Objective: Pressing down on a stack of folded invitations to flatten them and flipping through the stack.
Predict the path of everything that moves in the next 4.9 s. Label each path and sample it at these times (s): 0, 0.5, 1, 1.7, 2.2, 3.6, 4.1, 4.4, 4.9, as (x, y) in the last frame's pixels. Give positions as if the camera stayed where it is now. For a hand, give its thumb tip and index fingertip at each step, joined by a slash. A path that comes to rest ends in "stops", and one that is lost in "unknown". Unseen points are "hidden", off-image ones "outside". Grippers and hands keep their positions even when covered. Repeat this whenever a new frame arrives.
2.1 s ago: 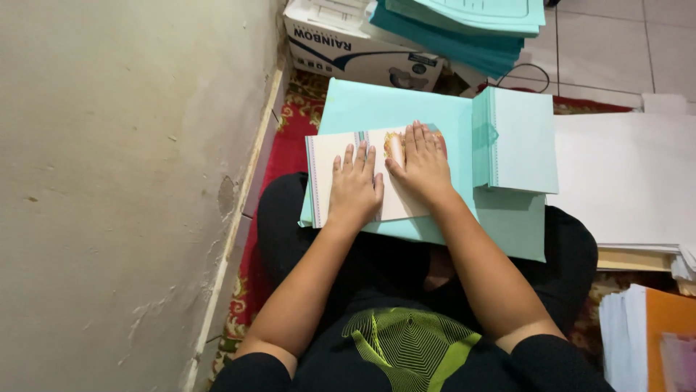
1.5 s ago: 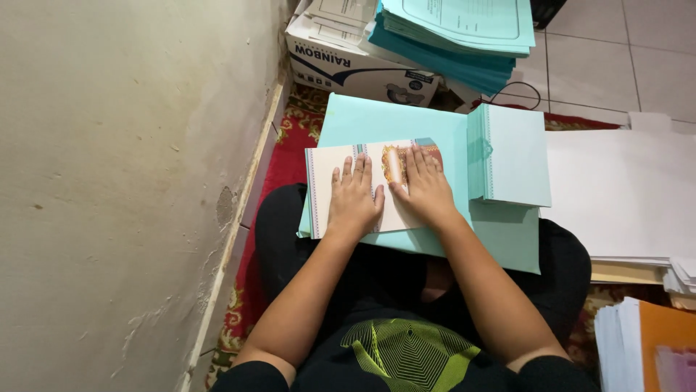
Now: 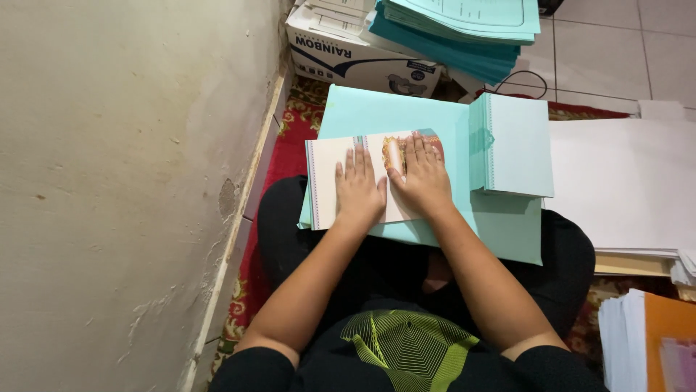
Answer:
left hand: (387, 178)/(367, 151) (381, 164)/(365, 143) (384, 213)/(371, 186) (379, 170)/(362, 145) (379, 171)/(361, 145) (381, 169)/(361, 145) (381, 168)/(362, 144) (387, 176)/(370, 149) (393, 190)/(381, 162)
right hand: (389, 168)/(409, 140) (390, 168)/(410, 141) (389, 167)/(409, 140) (393, 196)/(413, 163) (388, 169)/(410, 143) (390, 163)/(408, 138) (392, 173)/(409, 144) (391, 164)/(408, 137) (391, 163)/(408, 137)

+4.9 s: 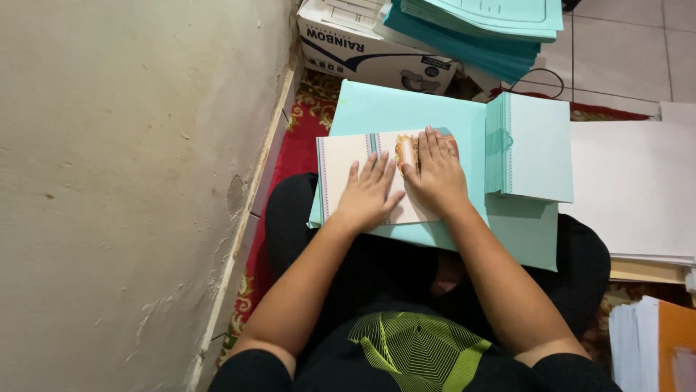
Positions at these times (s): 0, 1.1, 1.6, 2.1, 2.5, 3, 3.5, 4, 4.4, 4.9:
cream and teal folded invitation: (537, 147) (537, 147) (537, 147) (537, 147) (537, 147) (537, 147) (536, 146) (531, 148) (457, 148) (387, 177)
left hand: (405, 191)/(393, 161) (393, 156)/(382, 131) (397, 179)/(391, 153) (400, 181)/(390, 154) (394, 159)/(378, 133) (386, 205)/(381, 175) (388, 201)/(380, 185) (389, 198)/(380, 183) (369, 181)/(355, 163) (342, 186)/(320, 164)
right hand: (403, 162)/(421, 136) (401, 163)/(420, 134) (401, 180)/(420, 149) (403, 180)/(421, 149) (402, 180)/(421, 150) (402, 181)/(420, 150) (490, 184)/(522, 167) (556, 173)/(552, 169) (536, 179)/(532, 174) (450, 194)/(457, 180)

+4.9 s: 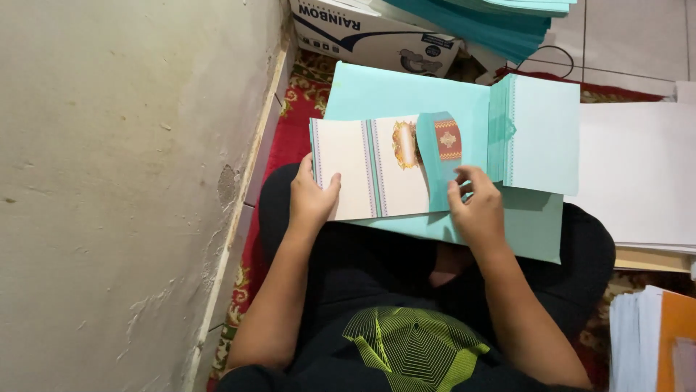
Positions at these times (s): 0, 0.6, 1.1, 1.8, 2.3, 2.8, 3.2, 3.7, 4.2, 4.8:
left hand: (339, 176)/(316, 153) (340, 184)/(310, 150) (334, 181)/(306, 151) (333, 179)/(306, 152) (334, 177)/(312, 158) (336, 177)/(308, 162) (336, 180)/(321, 149) (383, 174)/(352, 157) (382, 173)/(381, 148) (391, 175)/(378, 143)
right hand: (453, 184)/(460, 170) (427, 200)/(446, 170) (459, 192)/(461, 162) (457, 193)/(462, 163) (457, 193)/(461, 163) (456, 194)/(462, 163) (455, 194)/(461, 164) (451, 194)/(451, 168) (427, 195)/(432, 170) (405, 177)/(421, 145)

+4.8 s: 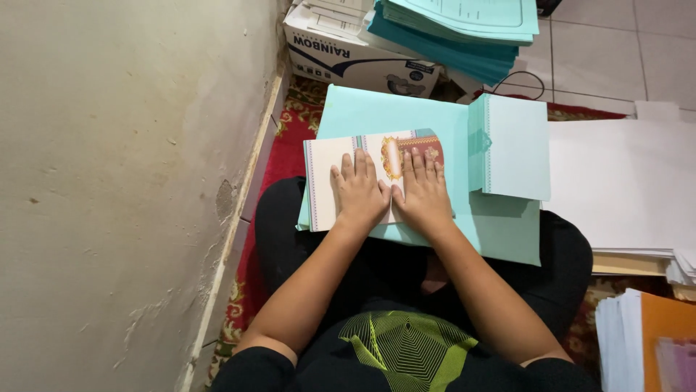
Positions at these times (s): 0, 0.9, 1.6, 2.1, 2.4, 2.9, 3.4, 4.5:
right hand: (394, 187)/(407, 157) (395, 189)/(406, 157) (396, 185)/(409, 155) (391, 163)/(406, 135) (396, 189)/(409, 157) (393, 171)/(407, 142) (391, 164)/(407, 136) (395, 195)/(409, 163)

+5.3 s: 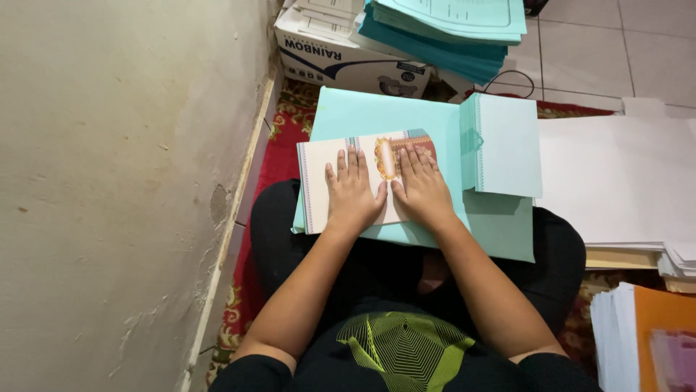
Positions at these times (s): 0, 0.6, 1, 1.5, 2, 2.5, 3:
left hand: (386, 184)/(362, 155) (385, 177)/(369, 152) (382, 175)/(367, 151) (388, 210)/(382, 182) (382, 161)/(370, 141) (377, 182)/(368, 156) (378, 182)/(367, 155)

